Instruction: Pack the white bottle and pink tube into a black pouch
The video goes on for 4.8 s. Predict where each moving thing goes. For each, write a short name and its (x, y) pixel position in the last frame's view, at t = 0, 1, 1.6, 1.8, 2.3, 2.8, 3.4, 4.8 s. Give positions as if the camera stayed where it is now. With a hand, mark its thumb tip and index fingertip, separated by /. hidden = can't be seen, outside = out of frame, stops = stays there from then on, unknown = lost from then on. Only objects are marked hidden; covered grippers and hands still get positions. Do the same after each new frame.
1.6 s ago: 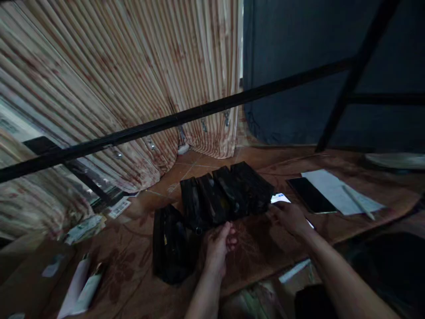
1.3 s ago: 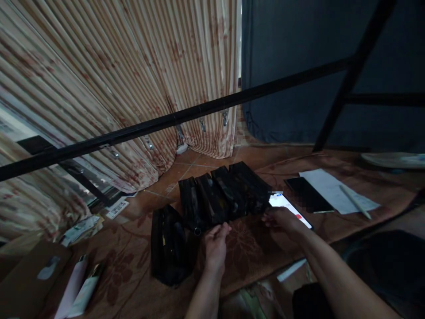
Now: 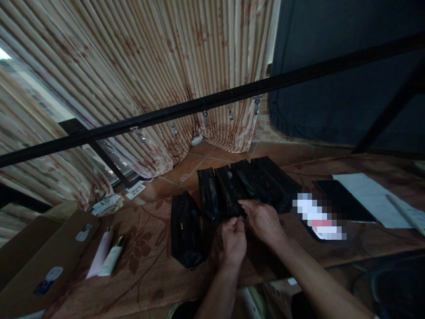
left hand: (241, 218)/(245, 230) (234, 229)/(233, 224) (230, 223)/(231, 224) (231, 225)/(231, 225) (212, 227)/(218, 230) (208, 209)/(207, 216) (205, 207)/(208, 224) (176, 231)/(180, 224)
right hand: (245, 205)/(237, 202) (252, 225)/(248, 219) (239, 220)/(240, 232) (240, 216)/(237, 227) (216, 223)/(218, 235) (215, 226)/(215, 238) (212, 244)/(217, 253) (192, 235)/(194, 225)

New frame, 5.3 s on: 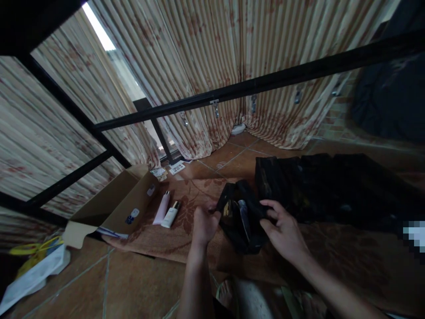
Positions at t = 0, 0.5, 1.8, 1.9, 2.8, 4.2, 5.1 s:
black zip pouch: (241, 217) (244, 218) (237, 215) (237, 215) (242, 219) (242, 220) (244, 231)
white bottle with gold cap: hidden hidden hidden hidden (165, 222) (224, 198) (246, 208)
left hand: (218, 214)/(225, 205) (228, 209)/(229, 203) (235, 201)/(233, 196) (235, 200)/(233, 196) (185, 202)/(182, 199) (215, 193)/(229, 190) (249, 206)/(243, 189)
right hand: (264, 221)/(259, 204) (254, 217)/(253, 204) (256, 214)/(253, 201) (256, 214)/(253, 201) (256, 214)/(254, 204) (255, 215)/(251, 204) (258, 216)/(255, 203)

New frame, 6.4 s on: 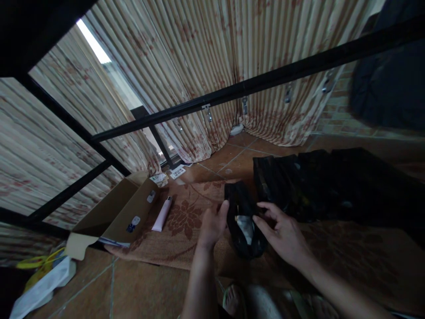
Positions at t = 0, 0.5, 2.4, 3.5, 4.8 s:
left hand: (228, 203)/(231, 211) (234, 205)/(236, 203) unknown

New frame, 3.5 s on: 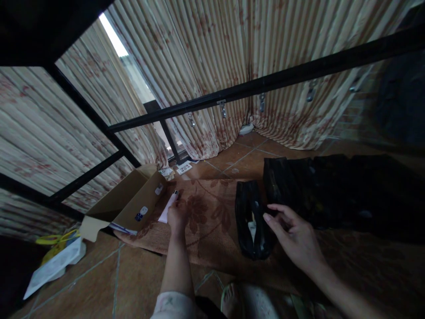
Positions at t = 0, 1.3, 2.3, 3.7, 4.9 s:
black zip pouch: (252, 221) (260, 216) (262, 241) stops
pink tube with silver cap: (168, 207) hidden (262, 197) (283, 199) (282, 213)
right hand: (266, 216)/(267, 209) (262, 213)/(261, 204) (261, 217)/(264, 203) (268, 218)/(266, 199) (271, 220)/(270, 230)

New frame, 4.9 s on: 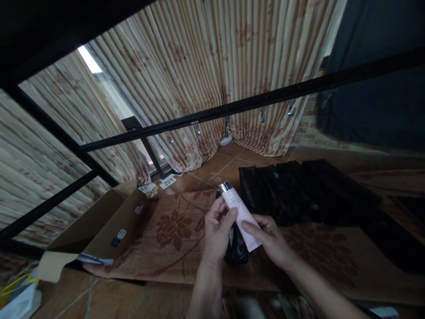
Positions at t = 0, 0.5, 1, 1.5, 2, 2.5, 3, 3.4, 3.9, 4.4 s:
black zip pouch: (235, 244) (235, 244) (235, 244) (235, 244) (235, 244) (235, 244) (235, 244) (235, 244) (235, 244) (230, 235)
pink tube with silver cap: (241, 217) (238, 223) (234, 227) (233, 228) (233, 229) (232, 232) (233, 233) (233, 236) (235, 228) (243, 225)
left hand: (237, 210)/(235, 196) (223, 205)/(227, 201) (212, 202)/(217, 197) (210, 202)/(213, 194) (212, 204)/(213, 194) (209, 206)/(212, 195) (207, 208)/(210, 195) (205, 210)/(206, 193) (208, 202)/(208, 191) (224, 225)/(221, 213)
right hand: (242, 225)/(243, 234) (239, 229)/(240, 236) (235, 233)/(236, 239) (233, 236)/(239, 243) (233, 237)/(240, 244) (234, 239)/(239, 245) (236, 240)/(236, 245) (239, 241)/(239, 249) (240, 230)/(238, 241) (249, 220)/(244, 216)

